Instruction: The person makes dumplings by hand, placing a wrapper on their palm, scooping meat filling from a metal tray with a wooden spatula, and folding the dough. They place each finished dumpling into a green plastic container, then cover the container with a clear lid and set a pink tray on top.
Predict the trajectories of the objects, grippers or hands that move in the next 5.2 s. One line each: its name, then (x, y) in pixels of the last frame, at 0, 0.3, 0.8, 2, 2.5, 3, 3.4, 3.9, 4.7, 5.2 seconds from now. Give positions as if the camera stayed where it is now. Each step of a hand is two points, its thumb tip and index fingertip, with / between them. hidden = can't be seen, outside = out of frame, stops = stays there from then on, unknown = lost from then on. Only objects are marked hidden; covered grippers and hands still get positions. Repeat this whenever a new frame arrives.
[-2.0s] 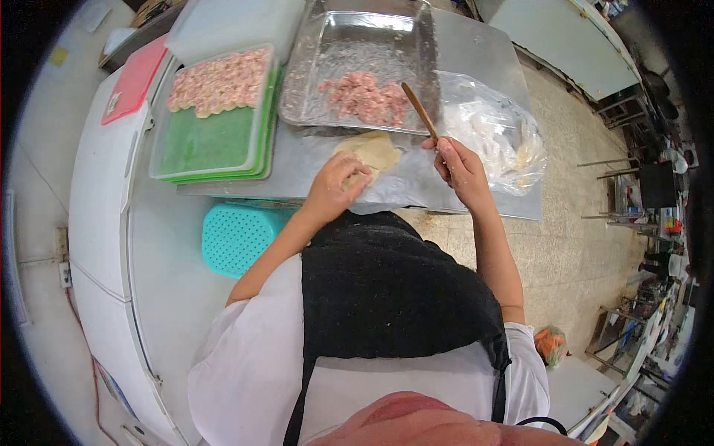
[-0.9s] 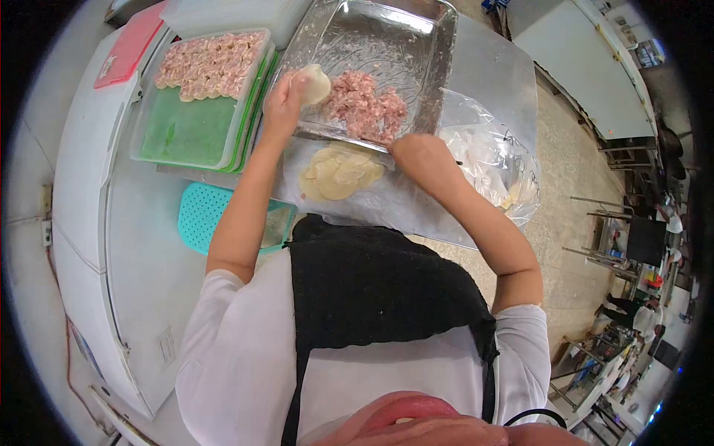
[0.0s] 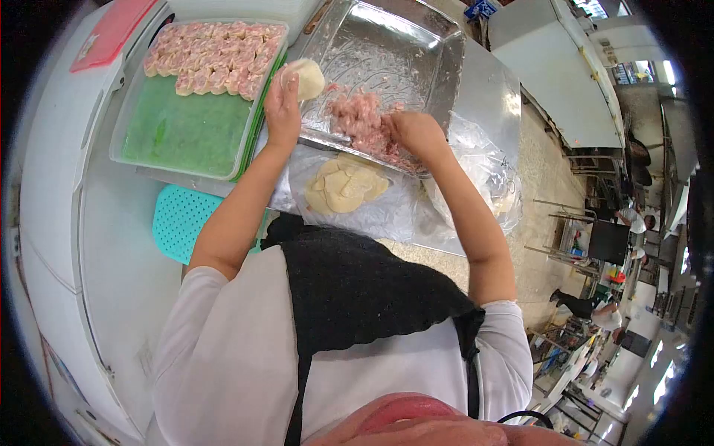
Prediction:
wooden spatula: (388, 118) (399, 104) (392, 100) (407, 126) (409, 148) (440, 126) (401, 96) (388, 110) (397, 149) (400, 133)
round dumpling wrapper: (306, 78) (299, 76) (303, 76) (324, 95) (322, 85) (323, 91) (320, 90) (321, 82) (313, 83) (317, 87)
left hand: (293, 72)/(293, 64) (295, 73)/(284, 62) (298, 74)/(287, 62) (329, 82)/(323, 83) (316, 80)/(309, 69) (319, 81)/(317, 73) (316, 83)/(314, 77) (313, 80)/(315, 65) (313, 77)/(310, 71) (313, 79)/(313, 73)
right hand: (387, 119)/(399, 124) (403, 106)/(418, 110) (404, 108)/(413, 111) (418, 137)/(420, 138) (422, 155)/(425, 159) (464, 131)/(464, 133) (413, 112)/(412, 113) (412, 123)/(415, 126) (402, 146)/(404, 148) (411, 136)/(411, 134)

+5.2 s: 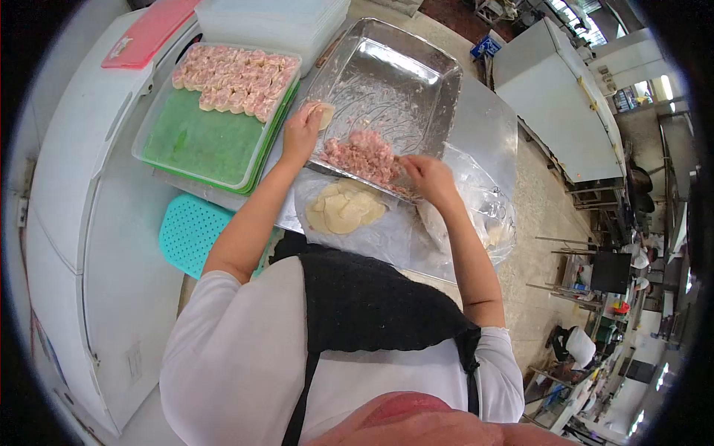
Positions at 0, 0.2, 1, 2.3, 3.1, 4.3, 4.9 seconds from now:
wooden spatula: (395, 159) (383, 154) (345, 160) (389, 170) (449, 153) (416, 174) (418, 171)
round dumpling wrapper: (322, 115) (325, 111) (312, 106) (336, 111) (402, 126) (373, 142) (348, 133)
left hand: (319, 107)/(320, 103) (322, 104)/(327, 100) (312, 102)/(313, 94) (307, 78)/(338, 84) (406, 120)/(402, 99) (386, 159)/(392, 143) (364, 145)/(366, 131)
right hand: (405, 162)/(405, 161) (408, 162)/(405, 157) (360, 159)/(366, 162) (401, 178)/(405, 175) (464, 172)/(456, 166) (432, 193)/(429, 181) (432, 184)/(434, 178)

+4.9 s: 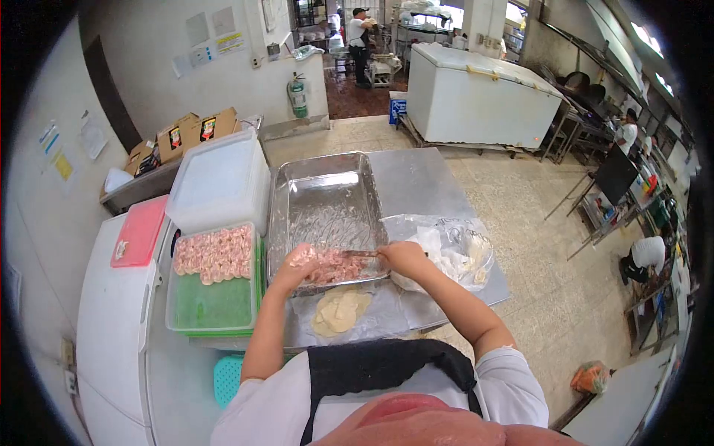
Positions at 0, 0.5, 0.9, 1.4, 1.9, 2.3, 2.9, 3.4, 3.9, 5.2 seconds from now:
wooden spatula: (368, 253) (354, 258) (376, 230) (334, 253) (317, 246) (313, 249) (342, 253) (366, 255) (351, 253) (329, 252)
round dumpling wrapper: (303, 258) (323, 261) (324, 261) (302, 252) (218, 259) (192, 280) stops
left hand: (317, 259)/(315, 249) (344, 259)/(339, 252) (339, 259)/(329, 245) (316, 261)/(309, 246) (225, 266)/(216, 248) (197, 284)/(180, 264) (248, 295)/(248, 283) (288, 291)/(286, 293) (322, 282)/(319, 275) (332, 278)/(333, 275)
right hand: (383, 255)/(383, 250) (376, 258)/(371, 246) (396, 234)/(390, 232) (356, 253)/(351, 245) (333, 251)/(333, 243) (326, 259)/(330, 250) (358, 255)/(365, 264) (381, 248)/(393, 250) (364, 246)/(373, 245) (335, 245)/(343, 257)

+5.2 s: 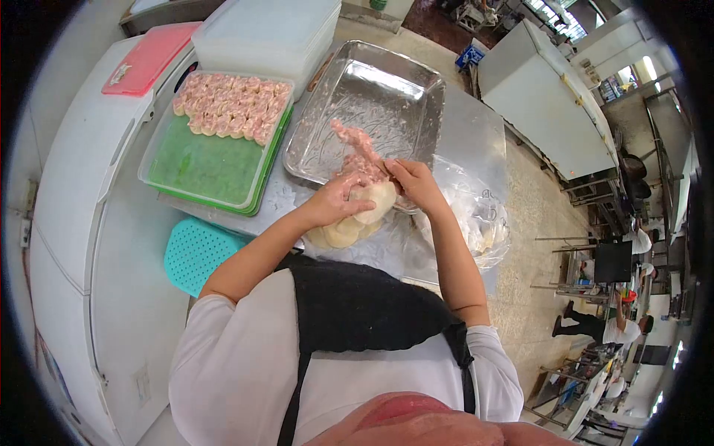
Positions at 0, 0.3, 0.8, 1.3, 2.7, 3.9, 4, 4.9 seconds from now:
wooden spatula: (377, 162) (411, 161) (379, 155) (366, 152) (401, 175) (289, 153) (295, 144) (368, 165)
round dumpling wrapper: (376, 201) (378, 192) (350, 140) (341, 132) (381, 164) (242, 144) (221, 136) (184, 123)
left hand: (372, 195)/(371, 190) (380, 180)/(378, 176) (320, 114)/(346, 118) (323, 100)/(348, 112) (398, 178)/(390, 156) (258, 172)/(258, 133) (230, 160)/(226, 124) (191, 126)/(190, 100)
right hand: (389, 159)/(388, 174) (423, 162)/(415, 179) (398, 163)/(395, 156) (392, 172)/(393, 154) (425, 191)/(415, 177) (318, 165)/(319, 151) (313, 163)/(314, 149) (381, 169)/(395, 177)

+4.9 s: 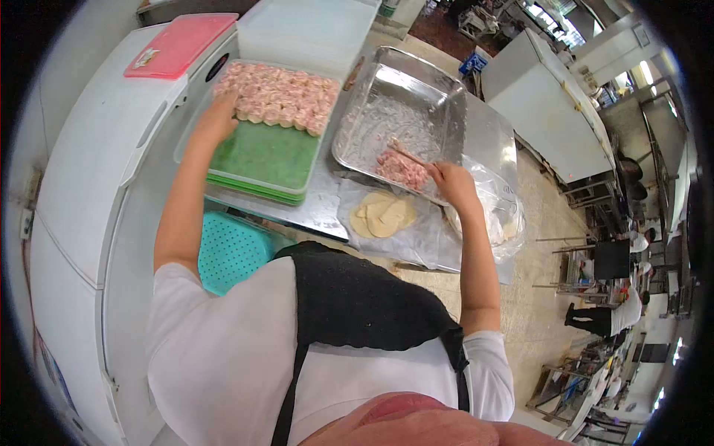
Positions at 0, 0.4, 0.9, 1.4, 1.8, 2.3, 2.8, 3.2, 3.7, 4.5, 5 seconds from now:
wooden spatula: (415, 159) (412, 178) (438, 176) (423, 175) (428, 179) (438, 172) (444, 171) (430, 165) (428, 163) (420, 168) (427, 163)
round dumpling wrapper: hidden hidden hidden (401, 191) (396, 166) (417, 196) (432, 197) (422, 176) (412, 171) (396, 146) (406, 146)
left hand: (235, 112)/(236, 85) (396, 215)/(398, 201) (407, 202)/(402, 198) (397, 185)/(393, 186) (387, 159)/(387, 162) (410, 185)/(407, 193) (421, 190)/(416, 190) (408, 166)/(412, 165) (406, 158)/(410, 156) (359, 117)/(390, 122) (376, 117)/(395, 122)
right hand: (429, 163)/(438, 171) (421, 180)/(423, 182) (443, 173)/(445, 173) (426, 173)/(426, 181) (429, 173)/(436, 179) (444, 170)/(446, 188) (446, 166)/(439, 177) (421, 167)/(423, 175) (416, 166)/(419, 171) (433, 174)/(433, 170) (447, 176)/(446, 171)

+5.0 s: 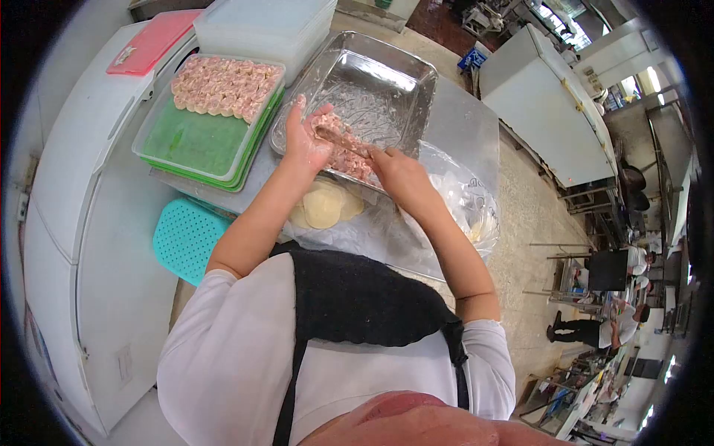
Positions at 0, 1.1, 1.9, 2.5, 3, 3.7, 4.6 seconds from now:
wooden spatula: (353, 146) (380, 168) (381, 141) (344, 148) (324, 149) (351, 139) (375, 148)
round dumpling wrapper: (324, 127) (323, 131) (336, 141) (173, 108) (173, 99) stops
left hand: (299, 99)/(327, 104) (330, 145)/(330, 118) (353, 161)/(344, 138) (177, 117)/(169, 94) (171, 95)/(171, 78) (315, 157)/(326, 118) (338, 214)/(339, 194)
right hand: (375, 161)/(378, 155) (394, 172)/(396, 171) (402, 163)/(399, 150) (356, 169)/(360, 160) (330, 169)/(337, 162) (362, 156)/(362, 145) (381, 163)/(377, 153)

